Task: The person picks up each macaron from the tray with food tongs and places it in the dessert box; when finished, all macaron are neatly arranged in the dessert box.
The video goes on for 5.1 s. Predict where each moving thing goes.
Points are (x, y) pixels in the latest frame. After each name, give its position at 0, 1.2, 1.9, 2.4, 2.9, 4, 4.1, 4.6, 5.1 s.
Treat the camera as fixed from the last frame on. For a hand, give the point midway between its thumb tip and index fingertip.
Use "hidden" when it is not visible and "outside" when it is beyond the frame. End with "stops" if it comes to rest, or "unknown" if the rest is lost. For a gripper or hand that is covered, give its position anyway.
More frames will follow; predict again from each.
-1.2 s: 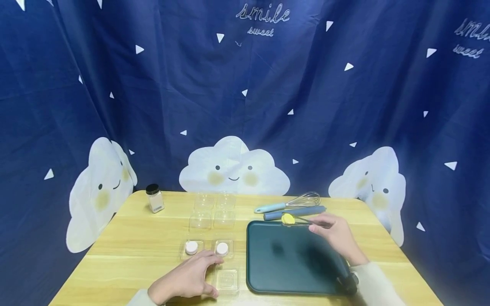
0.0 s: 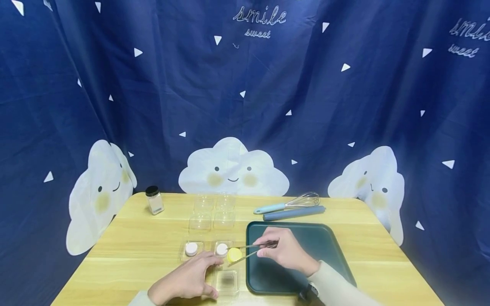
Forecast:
yellow macaron: (234, 255) (228, 279) stops
metal food tongs: (251, 250) (241, 269) (242, 270) (243, 266) (251, 253) (310, 204) (322, 206) (350, 213) (353, 232)
right hand: (253, 251) (243, 272) (244, 272) (246, 268) (253, 255) (314, 210) (323, 209) (354, 217) (358, 230)

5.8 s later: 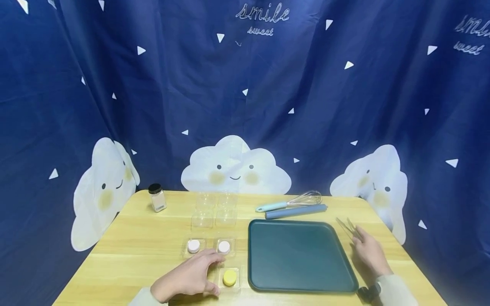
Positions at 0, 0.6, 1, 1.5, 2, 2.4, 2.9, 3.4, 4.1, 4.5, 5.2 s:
left hand: (222, 279) (223, 277) (224, 276) (210, 241) (194, 203) (197, 185) (196, 182) (197, 193) (197, 197) (197, 198) (201, 190)
right hand: (356, 232) (357, 232) (357, 230) (357, 207) (314, 174) (267, 164) (218, 173) (212, 180) stops

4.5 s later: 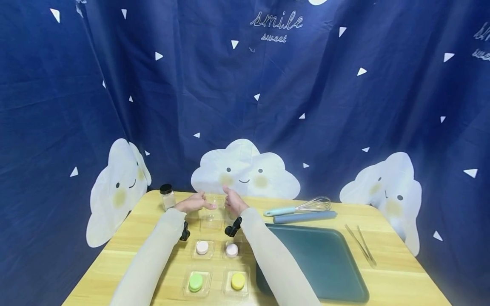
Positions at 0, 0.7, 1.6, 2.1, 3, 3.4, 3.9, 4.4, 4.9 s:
clear plastic dessert box lid: (214, 203) (215, 195) (220, 190) (217, 189) (219, 195) (219, 192) (220, 203) (216, 215) (210, 225)
left hand: (207, 199) (211, 192) (211, 184) (213, 187) (216, 196) (216, 191) (216, 202) (214, 211) (206, 224)
right hand: (222, 188) (222, 186) (225, 187) (223, 189) (224, 197) (216, 198) (225, 194) (217, 212) (210, 225)

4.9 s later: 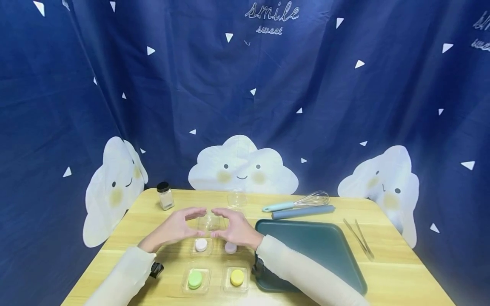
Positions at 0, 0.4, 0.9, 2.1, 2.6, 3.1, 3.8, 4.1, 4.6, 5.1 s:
clear plastic dessert box lid: (208, 224) (204, 232) (203, 238) (202, 241) (201, 243) stops
left hand: (204, 222) (200, 232) (200, 239) (197, 243) (196, 245) (197, 244) (195, 212) (202, 187) (215, 173) (221, 180)
right hand: (208, 223) (206, 233) (205, 239) (204, 243) (203, 246) (202, 246) (203, 221) (212, 194) (236, 169) (250, 177)

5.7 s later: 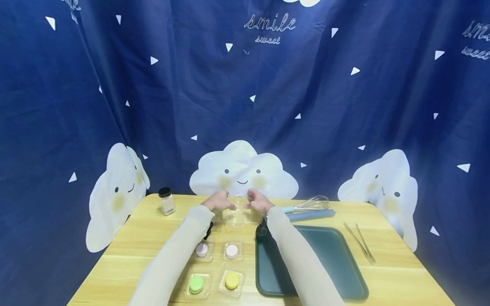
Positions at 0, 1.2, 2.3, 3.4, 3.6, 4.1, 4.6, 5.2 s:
clear plastic dessert box lid: (238, 205) (239, 189) (240, 184) (237, 206) (236, 213) (235, 225) (234, 236) (233, 245)
left hand: (230, 202) (228, 181) (230, 184) (232, 204) (230, 210) (230, 223) (230, 236) (228, 247)
right hand: (244, 200) (245, 186) (239, 177) (237, 203) (236, 210) (235, 223) (235, 237) (236, 246)

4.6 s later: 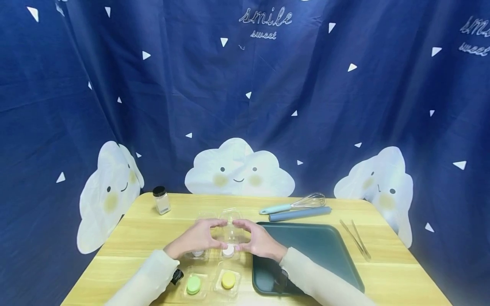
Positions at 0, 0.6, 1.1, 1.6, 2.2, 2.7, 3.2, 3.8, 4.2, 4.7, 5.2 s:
clear plastic dessert box lid: (230, 235) (229, 244) stops
left hand: (226, 235) (224, 246) (223, 247) (223, 246) (223, 247) (223, 246) (221, 243) (212, 219) (203, 209) (201, 218) (203, 222)
right hand: (231, 236) (232, 245) (231, 247) (231, 245) (231, 246) (231, 247) (232, 244) (226, 218) (213, 210) (209, 221) (210, 221)

